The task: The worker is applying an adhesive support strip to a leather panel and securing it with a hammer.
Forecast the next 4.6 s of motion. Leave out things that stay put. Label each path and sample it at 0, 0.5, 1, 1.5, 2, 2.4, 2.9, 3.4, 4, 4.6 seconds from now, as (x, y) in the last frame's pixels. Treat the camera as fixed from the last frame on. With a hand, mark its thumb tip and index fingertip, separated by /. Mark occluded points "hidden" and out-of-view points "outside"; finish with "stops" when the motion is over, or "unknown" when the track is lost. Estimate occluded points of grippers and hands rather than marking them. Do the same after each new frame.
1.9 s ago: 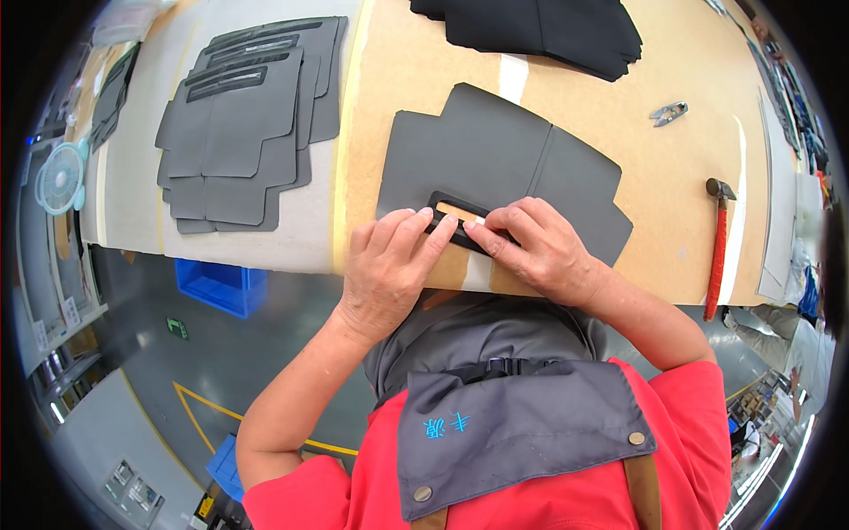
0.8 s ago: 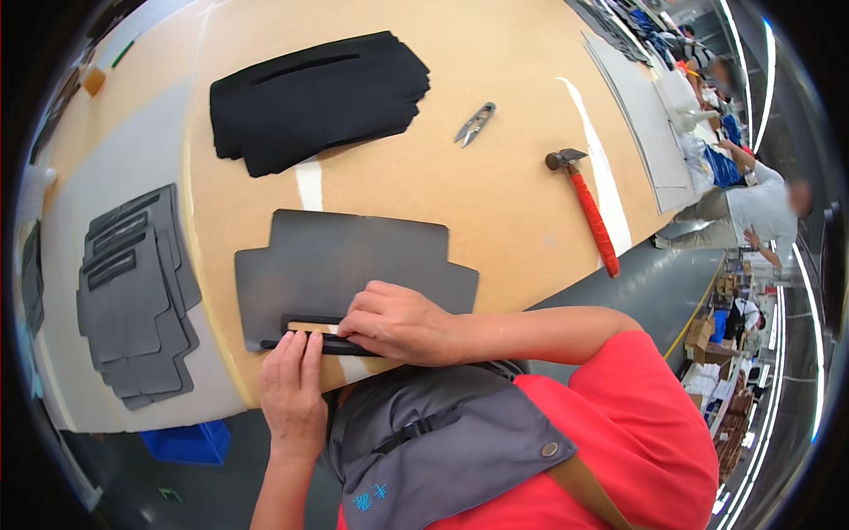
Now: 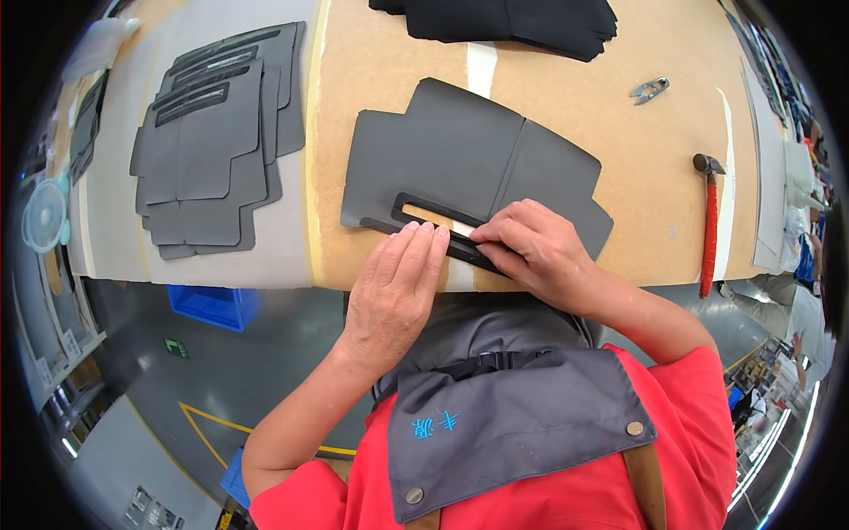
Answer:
left hand: (426, 276)/(440, 228) (429, 278)/(453, 233) (433, 280)/(459, 238) (440, 284)/(465, 243) (438, 284)/(468, 248) (437, 285)/(467, 248) (442, 285)/(474, 252) (450, 289)/(478, 252) (465, 296)/(495, 260) (477, 299)/(507, 266)
right hand: (489, 247)/(480, 234) (499, 254)/(479, 237) (507, 265)/(483, 245) (505, 267)/(481, 247) (508, 271)/(485, 248) (510, 271)/(489, 252) (514, 274)/(498, 255) (523, 275)/(508, 257) (532, 277)/(518, 260) (541, 278)/(531, 264)

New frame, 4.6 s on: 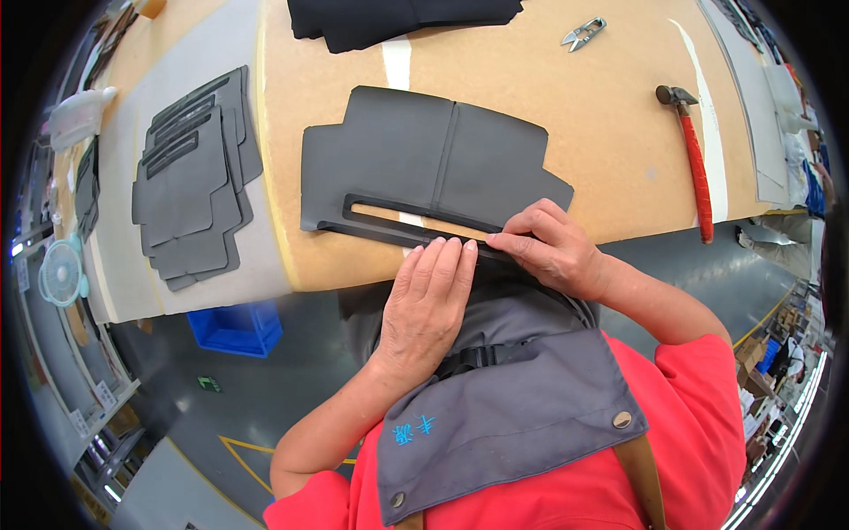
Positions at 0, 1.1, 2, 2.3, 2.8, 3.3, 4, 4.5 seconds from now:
grey leather panel with slot: (439, 168) (429, 165) (454, 144) (455, 142) (455, 140) (444, 145) (448, 175) hidden
hammer with red handle: (694, 156) (694, 156) (556, 193) (549, 197) (568, 211) (615, 188) (664, 137) (664, 137)
left hand: (450, 283)/(471, 245) (462, 273)/(491, 231) (425, 241)/(416, 208) (423, 241)/(415, 211) (423, 240)/(418, 212) (412, 245)/(400, 214) (340, 252)/(336, 238) (683, 457)/(739, 462)
right hand: (513, 251)/(494, 238) (582, 202)/(571, 185) (531, 203)/(495, 155) (523, 199)/(490, 153) (553, 217)/(525, 179) (602, 191)/(596, 158) (567, 151)/(564, 145) (299, 55)/(284, 42)

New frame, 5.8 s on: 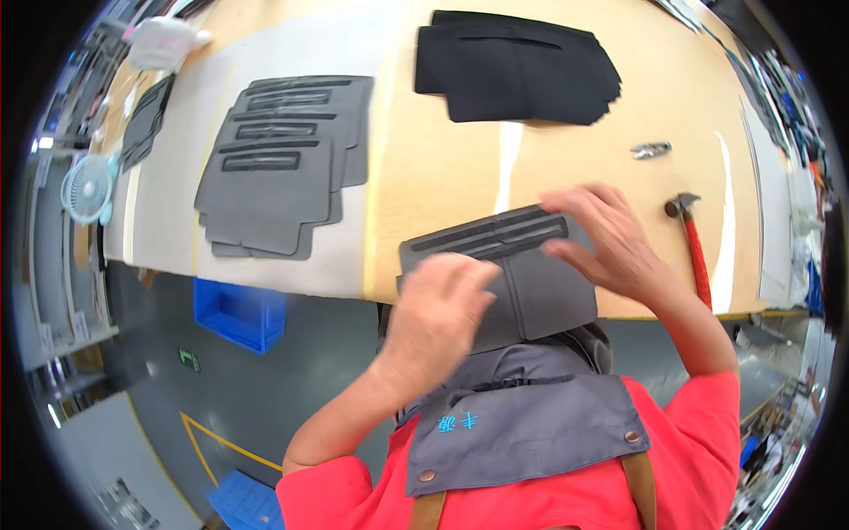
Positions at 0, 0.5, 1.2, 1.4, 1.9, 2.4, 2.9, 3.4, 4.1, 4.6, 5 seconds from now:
grey slotted leather panel with black reverse: (501, 281) (522, 273) (524, 288) (522, 290) (525, 284) (526, 270) (513, 271) (504, 280) (485, 283) (482, 279) (478, 274)
left hand: (488, 298)/(490, 269) (488, 245)/(488, 212) (484, 253)/(472, 205) (480, 256)/(469, 210) (479, 251)/(470, 206) (481, 243)/(471, 199) (467, 221)/(463, 182) (465, 227)/(468, 192) (489, 236)/(486, 202) (505, 240)/(506, 204) (509, 244)/(512, 209)
right hand: (550, 250)/(551, 208) (527, 219)/(542, 203) (499, 211)/(488, 195) (503, 223)/(482, 193) (534, 204)/(492, 188) (690, 335)/(690, 328) (508, 200)/(490, 185) (517, 216)/(495, 192) (519, 228)/(510, 205) (534, 231)/(523, 216) (540, 237)/(524, 219)

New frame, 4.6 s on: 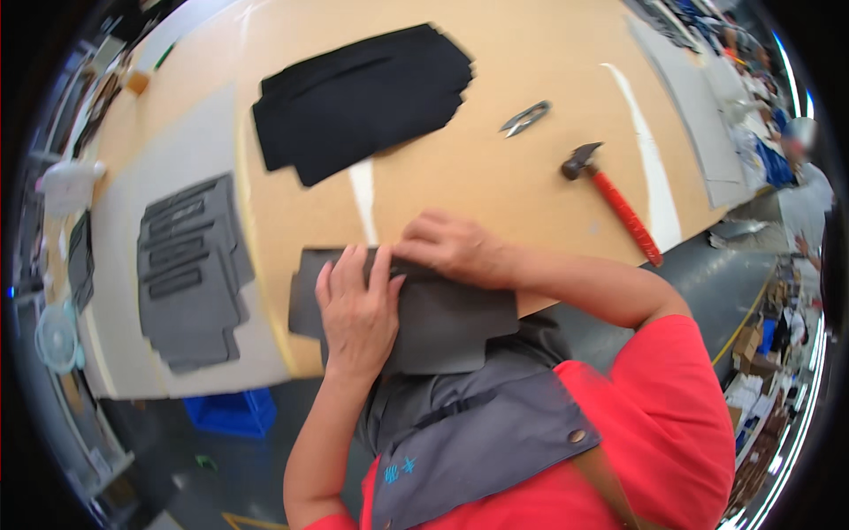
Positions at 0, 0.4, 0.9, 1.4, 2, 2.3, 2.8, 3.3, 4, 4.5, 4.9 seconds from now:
grey slotted leather panel with black reverse: (409, 311) (397, 312) (397, 314) (398, 315) (398, 314) (394, 313) (393, 313) (412, 287) (418, 278) (421, 281) (412, 270)
metal thread snips: (525, 118) (525, 118) (525, 118) (525, 118) (525, 118) (525, 118) (525, 118) (525, 118) (481, 116) (400, 222) (404, 271)
left hand: (396, 279)/(382, 246) (401, 282)/(388, 248) (411, 284)/(404, 252) (424, 286)/(417, 253) (452, 290)/(438, 253) (461, 291)/(452, 256) (444, 287)/(444, 250) (353, 277)/(351, 263) (366, 268)/(371, 266) (359, 278)/(369, 285) (360, 279)/(367, 282)
right hand: (420, 259)/(403, 249) (429, 261)/(404, 252) (444, 259)/(422, 248) (463, 262)/(438, 254) (483, 265)/(460, 257) (494, 264)/(472, 256) (505, 246)/(487, 233) (555, 174)/(553, 152) (483, 126)/(484, 128) (398, 234)/(393, 247) (423, 284)/(405, 254)

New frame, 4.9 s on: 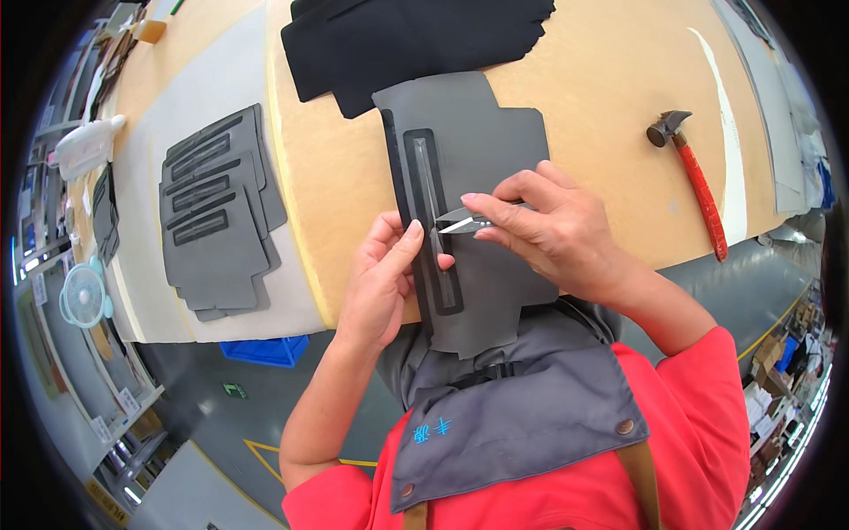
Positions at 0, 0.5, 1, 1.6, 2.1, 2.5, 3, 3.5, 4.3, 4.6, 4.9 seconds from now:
grey slotted leather panel with black reverse: (478, 216) (480, 217) (482, 220) (480, 215) (481, 215) (485, 204) (483, 199) (483, 201) (473, 194) (462, 188) (456, 185)
metal thread snips: (471, 220) (485, 210) (499, 196) (513, 180) (508, 216) (503, 171) (456, 234) (457, 235) (458, 230) (456, 220) (467, 186)
left hand: (416, 221)/(423, 224) (423, 228)/(429, 224) (426, 231)/(423, 213) (385, 220)/(393, 217) (408, 182)/(420, 185) (417, 227)/(424, 222) (423, 233)/(424, 216) (434, 239)/(431, 220) (404, 228)/(419, 222) (393, 251)/(419, 253) (401, 255)/(414, 252)
right hand: (489, 235)/(474, 200) (505, 235)/(510, 213) unknown

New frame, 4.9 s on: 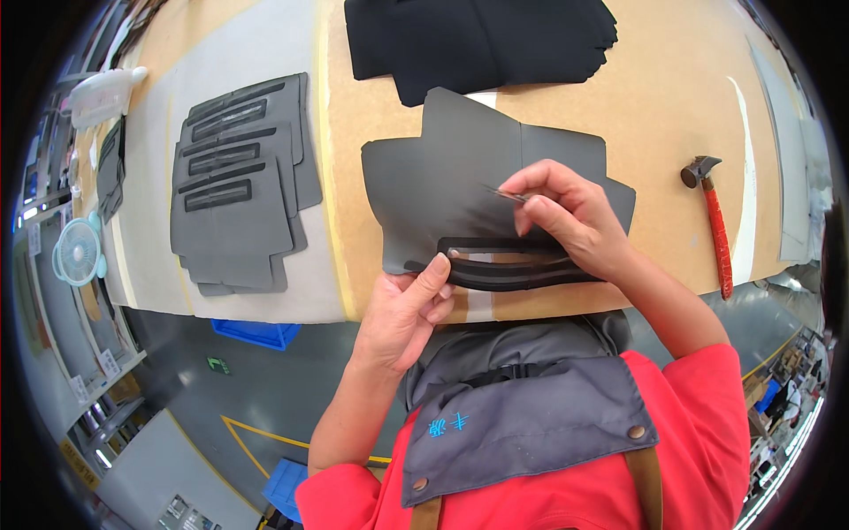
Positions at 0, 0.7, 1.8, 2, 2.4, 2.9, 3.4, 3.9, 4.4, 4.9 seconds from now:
grey slotted leather panel with black reverse: (501, 193) (523, 211) (532, 212) (532, 212) (530, 213) (542, 188) (558, 221) (529, 263) (518, 266) (522, 272)
metal thread snips: (517, 197) (513, 279) (515, 278) (514, 278) (514, 279) (512, 206) (506, 141) (538, 185) (532, 179) (527, 232)
left hand: (438, 256)/(450, 255) (466, 263)/(467, 272) (482, 278)/(478, 276) (483, 277)/(477, 274) (484, 279)/(479, 276) (514, 95)/(491, 82) (452, 223)/(401, 175) (483, 231)/(478, 215) (481, 233)/(479, 221) (491, 241)/(488, 228)
right hand: (519, 203)/(505, 195) (537, 285)/(521, 290) (531, 282)/(518, 289) (531, 282)/(518, 290) (530, 282)/(521, 292) (541, 283)/(542, 277) (521, 164)/(524, 143) (513, 210)/(524, 205) (540, 200)/(535, 178) (542, 234)/(537, 237)

